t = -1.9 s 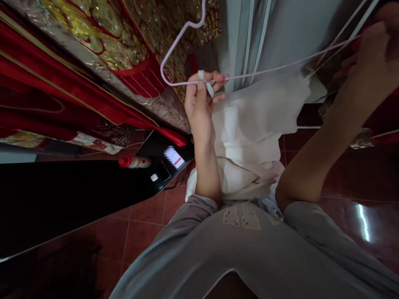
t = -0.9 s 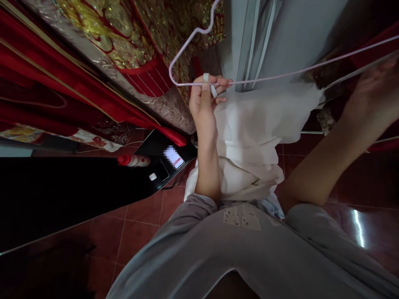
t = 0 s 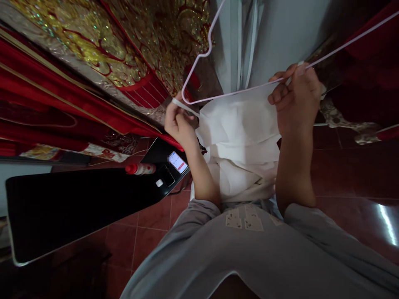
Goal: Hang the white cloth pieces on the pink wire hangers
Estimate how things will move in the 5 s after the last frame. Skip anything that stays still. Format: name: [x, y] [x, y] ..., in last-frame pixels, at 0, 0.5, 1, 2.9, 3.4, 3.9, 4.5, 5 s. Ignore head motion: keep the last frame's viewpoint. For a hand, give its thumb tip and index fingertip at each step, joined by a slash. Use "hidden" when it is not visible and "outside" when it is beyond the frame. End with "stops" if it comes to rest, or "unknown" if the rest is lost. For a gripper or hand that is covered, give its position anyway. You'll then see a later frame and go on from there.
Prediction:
pink wire hanger: [268, 83] [269, 85] [269, 83] [264, 77] [264, 78] [262, 77] [259, 81] [260, 84]
white strappy dress: [240, 145] [240, 143] [242, 142] [251, 137] [251, 138] [248, 136] [243, 143] [236, 148]
left hand: [179, 110]/[181, 98] [210, 84]/[195, 60] [184, 57]/[182, 80] [197, 84]/[205, 85] [199, 86]/[207, 84] [201, 85]/[209, 85] [209, 92]/[212, 92] [179, 55]/[190, 40]
right hand: [309, 59]/[289, 81] [307, 63]/[286, 84] [308, 64]/[281, 87] unknown

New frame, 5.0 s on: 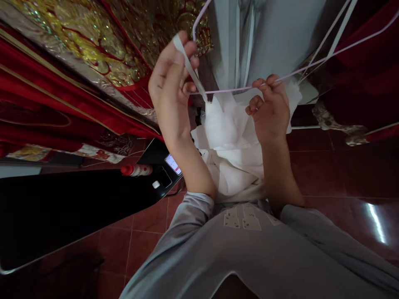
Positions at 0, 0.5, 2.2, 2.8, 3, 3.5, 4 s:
pink wire hanger: [257, 86] [254, 86] [252, 80] [260, 79] [262, 81] [266, 81] [268, 81]
white strappy dress: [234, 148] [233, 146] [243, 143] [241, 146] stops
left hand: [179, 56]/[190, 42] [181, 94]/[188, 90] [198, 89]/[209, 91] [205, 91]/[215, 92] [192, 95]/[196, 88] [179, 94]/[170, 80] [184, 53]/[186, 66]

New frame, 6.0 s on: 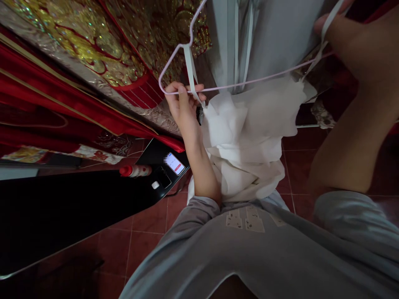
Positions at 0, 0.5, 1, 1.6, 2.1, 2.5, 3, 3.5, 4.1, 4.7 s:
pink wire hanger: [256, 81] [255, 80] [260, 84] [255, 87] [249, 85] [250, 84] [251, 83] [251, 82] [257, 85] [262, 83]
white strappy dress: [244, 140] [236, 143] [235, 147] [234, 146] [237, 145] [243, 142] [244, 142] [244, 142] [239, 144] [236, 144]
left hand: [179, 87]/[183, 91] [184, 89]/[187, 94] [196, 95]/[205, 105] [144, 86]/[154, 72] [191, 89]/[205, 95] [187, 87]/[204, 96] [187, 88]/[204, 94] [189, 87]/[205, 93] [196, 91]/[212, 97] [189, 93]/[176, 80]
right hand: [347, 39]/outside [268, 97]/[277, 74] [274, 98]/[271, 83] [271, 92]/[267, 87] [280, 88]/[270, 82] [309, 69]/[302, 73] unknown

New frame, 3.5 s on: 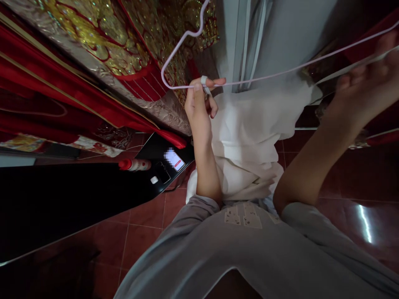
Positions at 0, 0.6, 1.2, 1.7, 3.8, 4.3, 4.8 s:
pink wire hanger: [262, 78] [267, 82] [272, 81] [275, 84] [268, 79] [271, 76] [267, 81]
white strappy dress: [248, 141] [244, 143] [240, 142] [242, 141] [249, 138] [244, 144] [240, 144]
left hand: [197, 80]/[212, 87] [203, 85]/[219, 92] [196, 87]/[183, 72] [215, 33]/[209, 57] [197, 83]/[204, 82] [202, 85]/[208, 84] [193, 85]/[207, 84]
right hand: [396, 59]/[397, 29] [301, 69]/[285, 80] [312, 67]/[298, 78] [298, 75]/[284, 83] unknown

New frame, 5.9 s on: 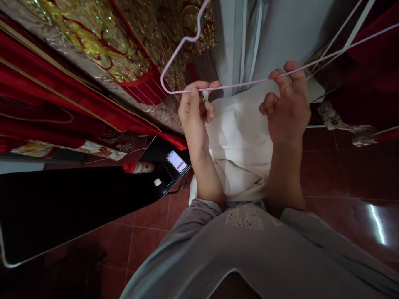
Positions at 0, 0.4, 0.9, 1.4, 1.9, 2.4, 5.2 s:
pink wire hanger: [257, 81] [261, 79] [263, 80] [265, 78] [271, 79] [271, 80] [264, 76]
white strappy dress: [240, 145] [246, 141] [250, 141] [249, 140] [243, 145] [241, 144] [246, 140]
left hand: [193, 87]/[208, 88] [194, 86]/[208, 90] [192, 85]/[205, 89] [198, 85]/[210, 90] [205, 92]/[204, 84] [190, 96]/[151, 75] [186, 78]/[181, 88]
right hand: [284, 91]/[284, 67] [326, 71]/[330, 58] unknown

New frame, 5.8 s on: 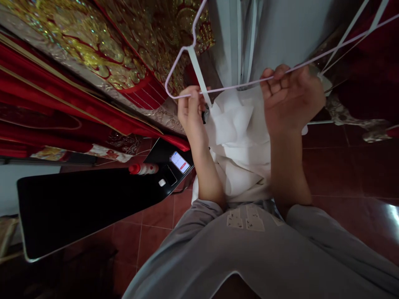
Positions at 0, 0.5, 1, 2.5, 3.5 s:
pink wire hanger: [259, 81] [260, 84] [260, 83] [260, 76] [267, 77]
white strappy dress: [240, 145] [237, 145] [237, 145] [248, 143] [239, 144]
left hand: [193, 91]/[196, 92] [142, 68]/[177, 53] [193, 93]/[204, 90] [193, 88]/[203, 95] [203, 85]/[186, 63]
right hand: [302, 74]/[291, 90] [300, 73]/[288, 89] [289, 78]/[280, 92] outside [304, 56]/[291, 71]

